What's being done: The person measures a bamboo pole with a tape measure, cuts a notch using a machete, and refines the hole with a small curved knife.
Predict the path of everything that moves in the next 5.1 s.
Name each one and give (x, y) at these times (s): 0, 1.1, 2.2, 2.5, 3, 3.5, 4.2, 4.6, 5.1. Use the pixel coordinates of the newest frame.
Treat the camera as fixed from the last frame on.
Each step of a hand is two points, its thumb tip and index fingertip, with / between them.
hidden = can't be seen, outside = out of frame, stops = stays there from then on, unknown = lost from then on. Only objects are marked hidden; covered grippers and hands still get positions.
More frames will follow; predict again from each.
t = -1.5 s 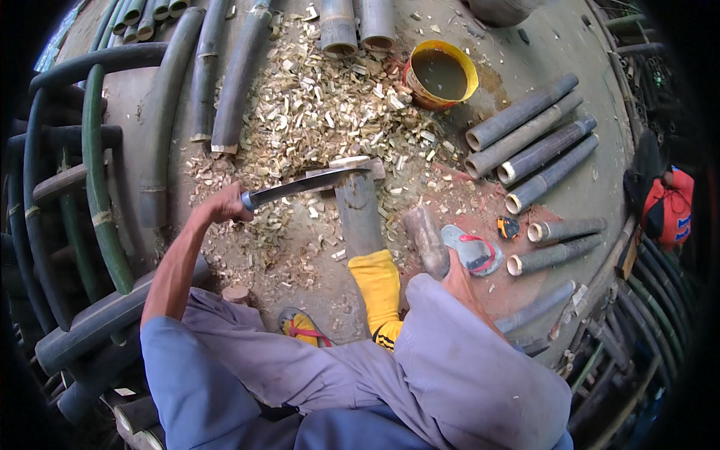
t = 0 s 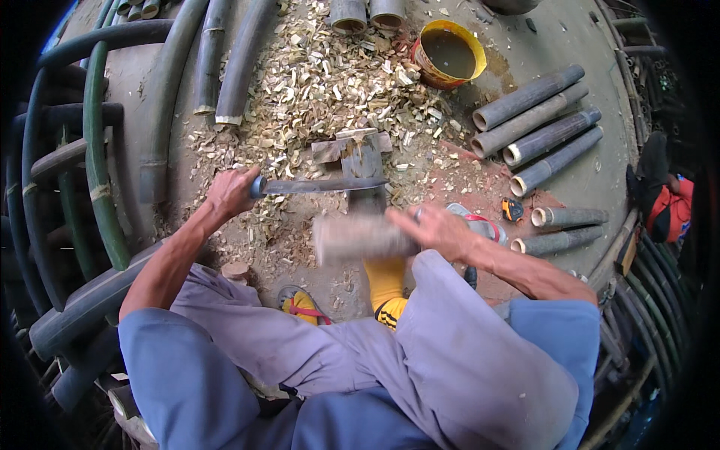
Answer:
long machete with blue handle: (309, 186) (308, 178) (315, 205) (301, 171) (304, 143) (301, 145) (297, 154) (297, 158) (295, 160)
wooden mallet club: (367, 237) (352, 334) (441, 240) (439, 238) (442, 241) (378, 130) (384, 58) (384, 137) (391, 151)
left hand: (253, 194)/(253, 180) (251, 184)/(253, 170) (261, 226)/(257, 210) (252, 197)/(248, 183) (251, 161)/(248, 149) (253, 164)/(251, 154) (250, 171)/(249, 164) (252, 175)/(253, 168) (250, 185)/(248, 181)
right hand: (413, 248)/(392, 220) (387, 260)/(371, 254) (442, 272)/(465, 233) (437, 275)/(462, 231) (442, 275)/(463, 230) (401, 176)/(410, 105) (399, 97)/(399, 23) (390, 161)/(377, 94) (410, 193)/(406, 126)

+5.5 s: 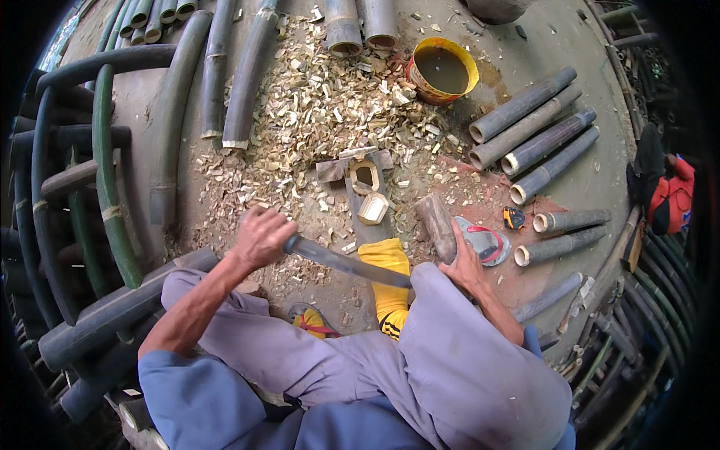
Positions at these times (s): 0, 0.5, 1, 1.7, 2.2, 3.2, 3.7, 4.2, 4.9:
long machete with blue handle: (343, 264) (315, 210) (316, 205) (316, 203) (318, 195) (311, 194) (310, 172) (315, 173) (311, 178)
wooden mallet club: (439, 229) (438, 233) (442, 227) (373, 257) (375, 209) (466, 174) (446, 169) (443, 171) (452, 173)
left hand: (284, 225)/(281, 220) (271, 215)/(265, 210) (266, 211)/(262, 202) (265, 209)/(267, 193) (264, 204)/(264, 193) (265, 208)/(268, 193) (265, 195)/(264, 184) (267, 195)/(265, 187) (264, 195)/(260, 191)
right hand: (441, 263)/(455, 215) (440, 268)/(455, 220) (435, 259)/(462, 218) (418, 261)/(387, 236) (410, 219)/(391, 205) (455, 198)/(473, 161) (440, 201)/(460, 144) (431, 199)/(459, 148) (429, 205)/(450, 162)

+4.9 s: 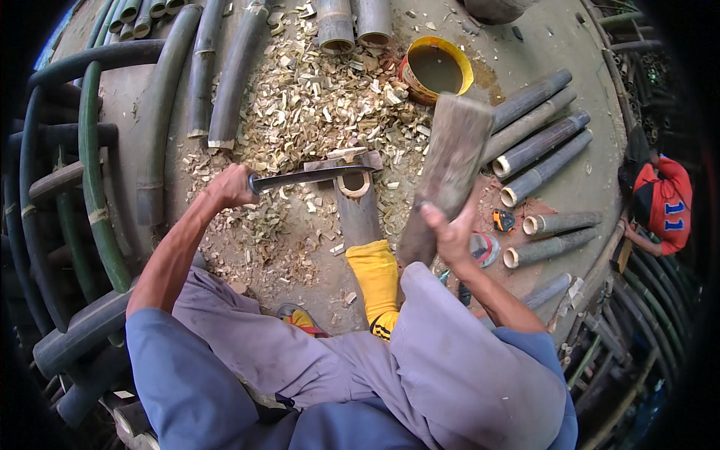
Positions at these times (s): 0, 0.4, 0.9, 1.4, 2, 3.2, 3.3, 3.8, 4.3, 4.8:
long machete with blue handle: (302, 177) (311, 202) (300, 192) (291, 123) (496, 216) (464, 218) (464, 218) (464, 218) (464, 218) hidden
wooden mallet club: (447, 180) (441, 207) (372, 203) (420, 203) (439, 230) stops
left hand: (254, 194)/(249, 190) (257, 200)/(253, 192) (255, 198)/(256, 189) (296, 186)/(295, 179) (359, 199)/(342, 189) (340, 221)/(335, 224) (337, 219)/(332, 226) (322, 232)/(315, 237) (328, 238)/(320, 241) (331, 235)/(323, 241)
right hand: (422, 210)/(444, 166) (428, 226)/(450, 184) (396, 242)/(389, 197) (405, 239)/(433, 202) (468, 263)/(484, 255) (435, 319)/(451, 305) (431, 322)/(447, 308) (447, 301)/(466, 287) (434, 305)/(448, 297) (502, 285)/(504, 275)

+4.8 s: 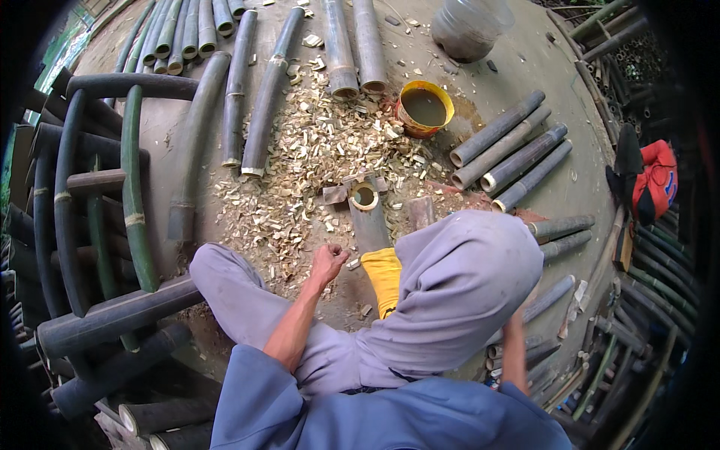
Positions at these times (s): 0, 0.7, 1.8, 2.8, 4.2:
small curved knife with black wrapped handle: hidden (360, 239) (334, 240) (329, 240) (336, 244)
right hand: (495, 275)/(495, 267) (362, 236)/(342, 219) (336, 257)/(322, 224) (332, 258)/(319, 225) (335, 267)/(320, 230)

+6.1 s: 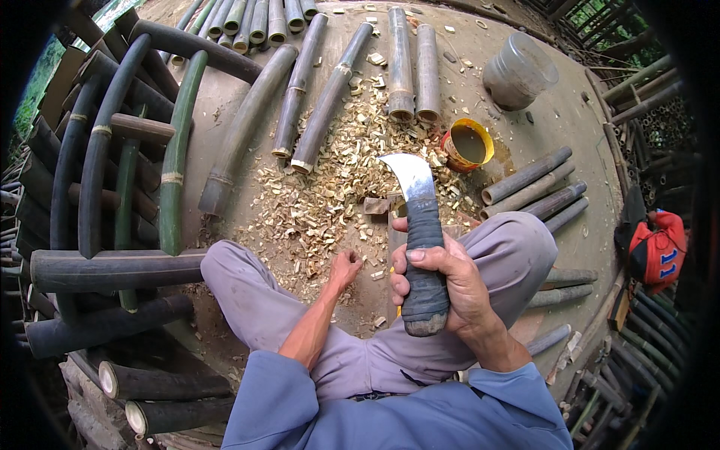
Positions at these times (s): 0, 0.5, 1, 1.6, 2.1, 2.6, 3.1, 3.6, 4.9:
small curved knife with black wrapped handle: (424, 233) (424, 233) (425, 232) (480, 228) (522, 172) (490, 153) (482, 160) (467, 224) (425, 214)
left hand: (361, 261)/(356, 262) (362, 261)/(357, 261) (362, 261)/(357, 261) (368, 264)/(362, 266) (372, 269)/(364, 272) (366, 254)/(362, 256) (291, 178)/(285, 183) (414, 260)/(410, 262) (319, 404)/(328, 401)
right hand: (417, 252)/(399, 222) (417, 251)/(399, 223) (418, 252)/(400, 222) (503, 239)/(451, 202) (518, 166)/(522, 158) (489, 158)/(489, 151) (485, 172)/(484, 160) (462, 247)/(459, 221) (464, 381)/(464, 377)

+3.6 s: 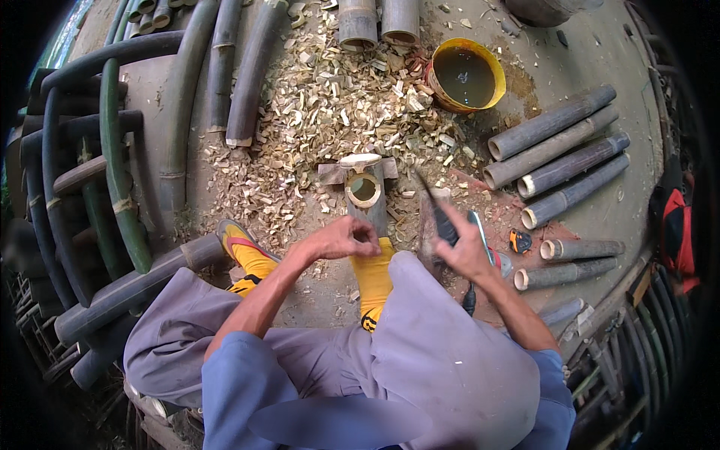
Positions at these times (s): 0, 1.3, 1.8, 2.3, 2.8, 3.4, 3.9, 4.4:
small curved knife with black wrapped handle: (441, 216) (390, 189) stops
left hand: (373, 252)/(373, 248) (273, 399)/(283, 395) (272, 404)/(280, 392) (272, 402)/(273, 398) (283, 401)/(301, 392) (297, 411)/(308, 397) (298, 409)/(311, 400) (301, 412)/(317, 401)
right hand: (438, 239)/(438, 199) (418, 392)/(419, 386) (391, 415)/(393, 406) (384, 411)/(382, 402) (372, 401)/(377, 395) (366, 413)/(357, 393) (374, 410)/(365, 392) (390, 432)/(391, 425)

